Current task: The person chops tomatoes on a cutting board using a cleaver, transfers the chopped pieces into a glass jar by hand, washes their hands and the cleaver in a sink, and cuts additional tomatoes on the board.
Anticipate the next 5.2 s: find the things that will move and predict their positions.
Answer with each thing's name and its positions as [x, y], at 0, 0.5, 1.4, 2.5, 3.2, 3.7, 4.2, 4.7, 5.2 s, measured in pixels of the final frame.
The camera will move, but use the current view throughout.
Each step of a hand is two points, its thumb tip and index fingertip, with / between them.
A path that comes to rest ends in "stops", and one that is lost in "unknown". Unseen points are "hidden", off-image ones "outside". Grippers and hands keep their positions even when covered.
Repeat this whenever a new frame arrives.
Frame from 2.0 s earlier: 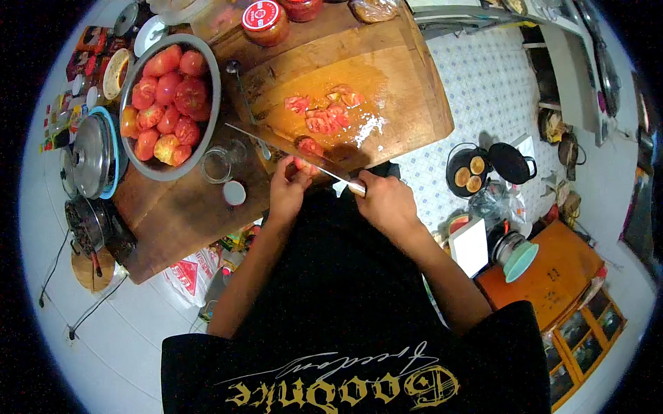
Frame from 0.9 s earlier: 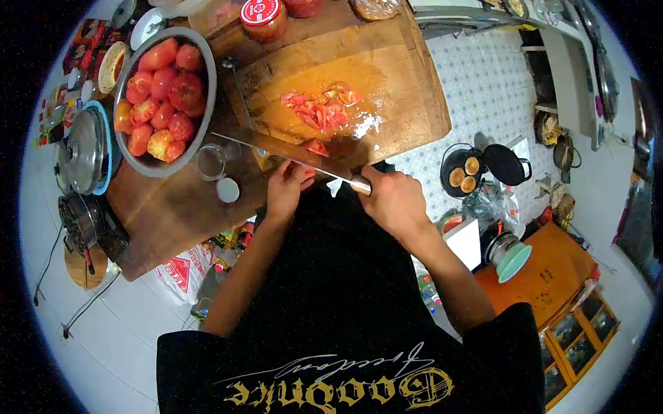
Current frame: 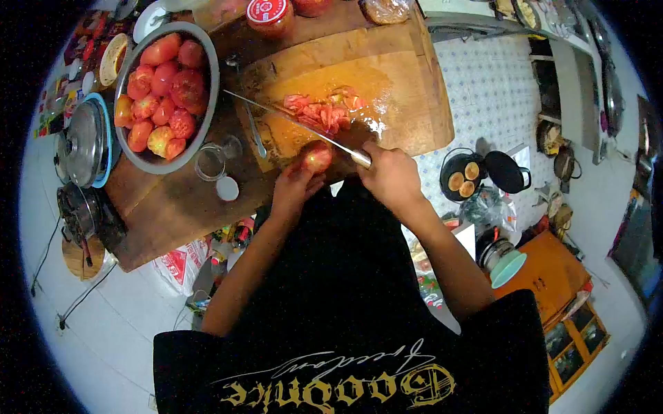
steel cleaver with dark handle: [296, 122] [297, 158] [306, 152] [294, 147] [296, 158] [302, 154] [292, 124] [293, 137] [285, 139]
peeled tomato chunk: [316, 158] [310, 170] [309, 161] [308, 155] [306, 170] [310, 168] [313, 155] [304, 154] [299, 161]
left hand: [309, 163]/[309, 160] [313, 169]/[315, 167] [302, 163]/[303, 159] [305, 159]/[307, 161] [312, 166]/[312, 159] [313, 164]/[314, 157] [312, 163]/[307, 159] [301, 162]/[293, 155] [303, 161]/[297, 153]
right hand: [362, 164]/[366, 149] [366, 195]/[372, 185] [373, 193]/[377, 181] [360, 181]/[361, 173] [364, 205]/[371, 198] [366, 195]/[375, 192] [349, 165]/[353, 153] [351, 185]/[358, 177] [342, 184]/[348, 176]

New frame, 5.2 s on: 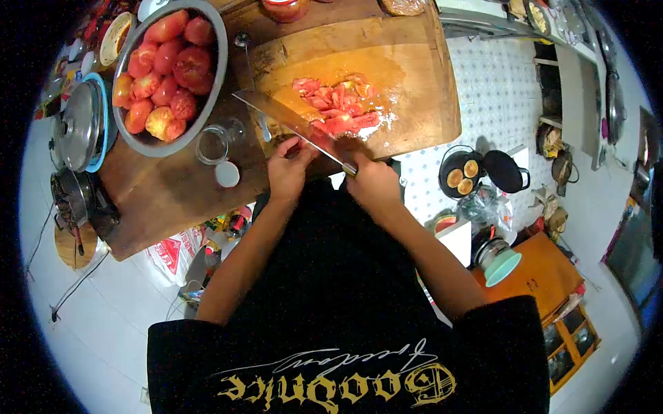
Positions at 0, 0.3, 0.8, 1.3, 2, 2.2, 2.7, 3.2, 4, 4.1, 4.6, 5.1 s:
steel cleaver with dark handle: [293, 124] [291, 91] [302, 139] [281, 106] [309, 130] [303, 126] [305, 126] [301, 130] [296, 140] [297, 140] [305, 112] [408, 87]
right hand: [350, 173]/[356, 165] [351, 139]/[354, 122] [366, 184]/[373, 173] [335, 151]/[341, 139] [363, 180]/[373, 172] [355, 173]/[363, 167] [364, 179]/[373, 171] [358, 177]/[363, 167] [361, 187]/[367, 176] [359, 188]/[366, 178] [356, 164]/[364, 154] [435, 161]/[444, 161]

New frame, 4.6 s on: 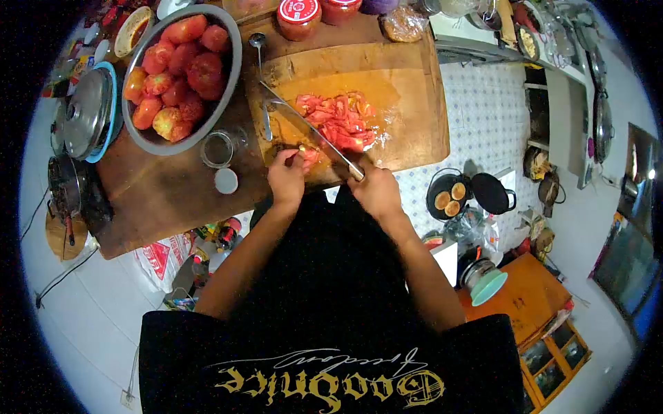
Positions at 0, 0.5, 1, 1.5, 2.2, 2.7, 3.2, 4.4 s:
steel cleaver with dark handle: [307, 126] [402, 108] [400, 91] stops
left hand: [300, 153]/[300, 152] [299, 158]/[296, 152] [301, 151]/[297, 146] [305, 151]/[297, 146] [312, 145]/[306, 141] stops
right hand: [351, 177]/[359, 168] [424, 175]/[433, 175] [415, 147]/[429, 135] [455, 255]/[458, 254] [454, 250]/[456, 252] [432, 265]/[434, 268] [426, 273]/[426, 277] [439, 267]/[438, 274]

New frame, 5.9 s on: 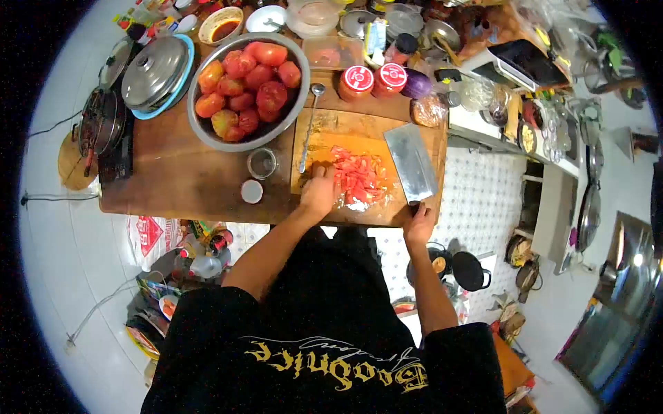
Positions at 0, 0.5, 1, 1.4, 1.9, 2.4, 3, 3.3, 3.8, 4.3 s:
steel cleaver with dark handle: [411, 166] [416, 186] [400, 177] [348, 160] [394, 177] [416, 192] [403, 198] [398, 186] [392, 180] [370, 165]
chopped tomato pieces: [358, 176] [356, 177] [313, 181] [260, 166] [355, 179] [355, 179] [355, 179] [352, 179] [347, 175] [318, 171]
left hand: [337, 188]/[331, 166] [334, 181]/[338, 172] [315, 182]/[314, 175] [255, 170]/[250, 163] [322, 185]/[317, 163] [343, 179]/[353, 152] [358, 189]/[361, 160] [355, 182]/[359, 161] [348, 165]/[347, 154] [329, 169]/[330, 162]
right hand: [410, 216]/[419, 204] [414, 225]/[423, 223] [397, 237]/[399, 236] [358, 221]/[361, 220] [388, 225]/[389, 235] [410, 232]/[409, 243] [395, 236]/[395, 246] [393, 230]/[392, 236] [387, 224]/[388, 235] [374, 216]/[374, 222]

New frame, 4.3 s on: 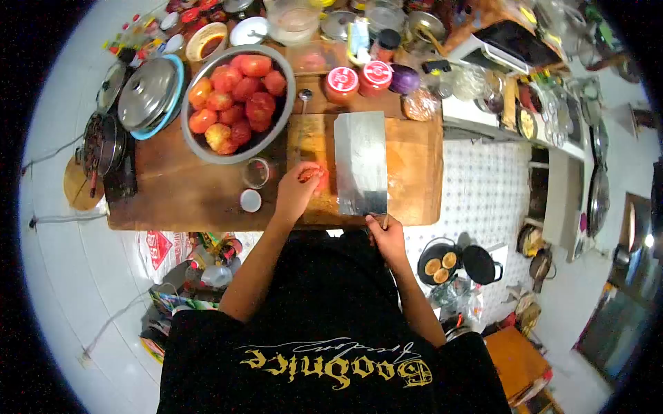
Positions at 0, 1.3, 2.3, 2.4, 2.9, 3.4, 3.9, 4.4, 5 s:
steel cleaver with dark handle: [362, 166] [410, 190] [402, 193] [403, 193] [402, 184] [381, 172] [347, 161] [290, 162] [280, 169]
chopped tomato pieces: [312, 176] [358, 181] [368, 181] [369, 182] [385, 188] [373, 176] [341, 167] [279, 173] [264, 176]
left hand: [318, 173]/[318, 166] [271, 167]/[246, 160] [365, 201]/[356, 180] [369, 201]/[359, 181] [386, 197]/[377, 181] [380, 190]/[366, 164] [351, 180]/[335, 160] [290, 185]/[275, 166] [269, 186]/[258, 167]
right hand: [368, 217]/[369, 223] [403, 231]/[403, 242] [398, 232]/[395, 235] [397, 232]/[394, 234] [391, 224]/[389, 235] [379, 219]/[381, 220] [360, 207]/[365, 214] [313, 212]/[324, 216] [292, 219]/[304, 220]

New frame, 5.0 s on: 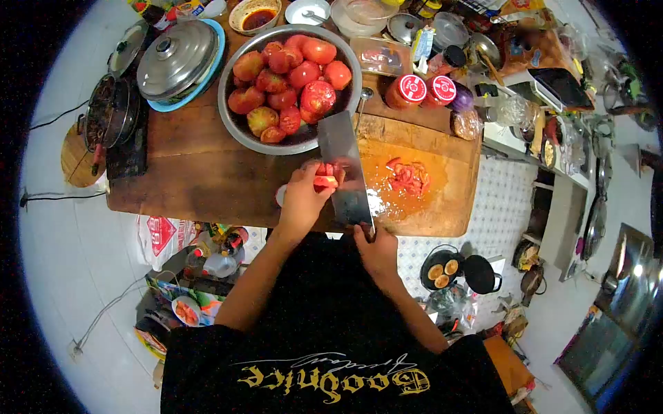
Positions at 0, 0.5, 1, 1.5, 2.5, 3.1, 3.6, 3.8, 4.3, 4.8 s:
steel cleaver with dark handle: [345, 172] [344, 172] [416, 186] [448, 192] [428, 182] [425, 180] [425, 177] [432, 176] [395, 175] [347, 174]
chopped tomato pieces: [326, 177] [319, 176] [322, 174] [322, 174] [431, 184] [429, 181] [441, 182] [446, 185] [403, 185] [320, 181]
left hand: [330, 188]/[320, 165] [324, 188]/[317, 167] [311, 185]/[307, 169] [404, 190]/[406, 160] [418, 184]/[436, 158] [426, 191]/[424, 166] [434, 194]/[434, 169] [437, 198]/[432, 170] [400, 196]/[391, 171] [331, 190]/[316, 165]
right hand: [356, 227]/[365, 229] [359, 228]/[369, 228] [418, 236]/[419, 239] [443, 228]/[439, 233] [428, 222]/[424, 228] [423, 221]/[419, 224] [423, 223]/[422, 227] [431, 222]/[430, 231] [407, 231]/[410, 234] [366, 230]/[377, 235]

